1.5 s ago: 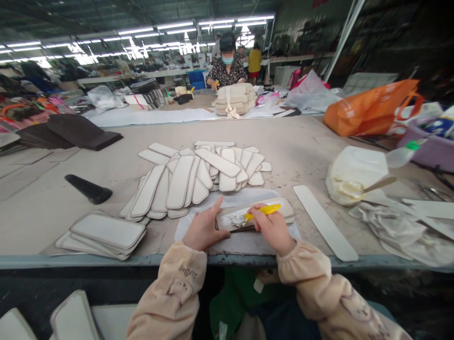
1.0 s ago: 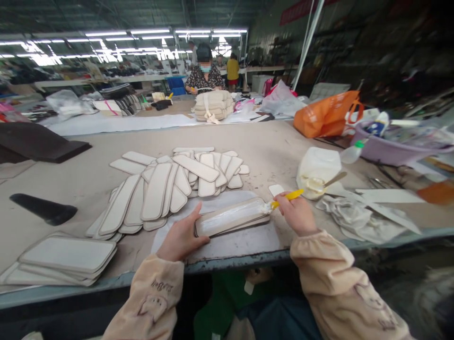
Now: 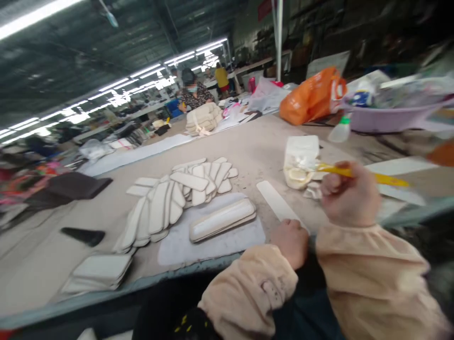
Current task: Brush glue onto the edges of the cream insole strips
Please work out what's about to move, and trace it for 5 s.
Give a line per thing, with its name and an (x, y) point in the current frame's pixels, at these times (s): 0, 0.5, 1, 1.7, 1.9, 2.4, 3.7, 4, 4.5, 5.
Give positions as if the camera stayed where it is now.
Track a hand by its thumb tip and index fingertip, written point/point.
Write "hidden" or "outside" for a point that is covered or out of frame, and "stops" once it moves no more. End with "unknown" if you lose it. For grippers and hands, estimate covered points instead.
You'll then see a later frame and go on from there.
yellow glue brush: (348, 173) (305, 175) (251, 193) (252, 192) (252, 195) (252, 198) (251, 198) (222, 218) (246, 207) (249, 196)
thin cream insole strip: (282, 208) (258, 203) (202, 206) (217, 211) (219, 215) (221, 217) (218, 220) (216, 221) (216, 221) (205, 215)
beige dark-edged insole piece: (222, 218) (222, 218) (222, 218) (222, 218) (222, 218) (222, 218) (222, 218) (222, 218) (214, 223) (201, 218)
left hand: (305, 241)/(307, 244) (253, 208)/(255, 210) (173, 218)/(172, 215) (186, 222)/(185, 231) (189, 227)/(188, 235) (192, 230)/(190, 237) (194, 229)/(190, 229) (194, 228)/(190, 228) (193, 229)/(189, 229) (170, 212)/(168, 211)
right hand: (344, 163)/(338, 167) (297, 173)/(296, 168) (239, 204)/(248, 192) (240, 197)/(249, 191) (242, 202)/(247, 195) (244, 204)/(247, 198) (245, 203)/(246, 197) (220, 224)/(218, 221) (243, 209)/(243, 206) (237, 205)/(245, 195)

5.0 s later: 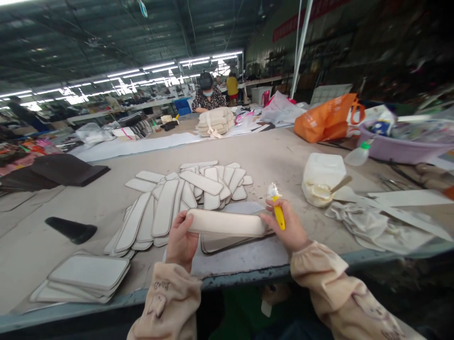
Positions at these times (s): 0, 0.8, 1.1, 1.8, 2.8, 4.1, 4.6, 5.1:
yellow glue brush: (277, 210) (272, 218) (270, 218) (273, 218) (269, 218) hidden hidden (304, 212)
thin cream insole strip: (226, 223) (226, 221) (225, 221) (219, 221) (223, 221) (80, 324) hidden outside
beige dark-edged insole piece: (226, 227) (220, 227) (219, 227) (217, 226) (218, 227) outside hidden outside
left hand: (193, 215)/(188, 214) (197, 211)/(194, 207) (194, 210)/(191, 206) (192, 211)/(192, 205) (198, 211)/(198, 208) (104, 291)/(103, 273) outside unknown
right hand: (264, 217)/(272, 207) (253, 222)/(267, 215) stops

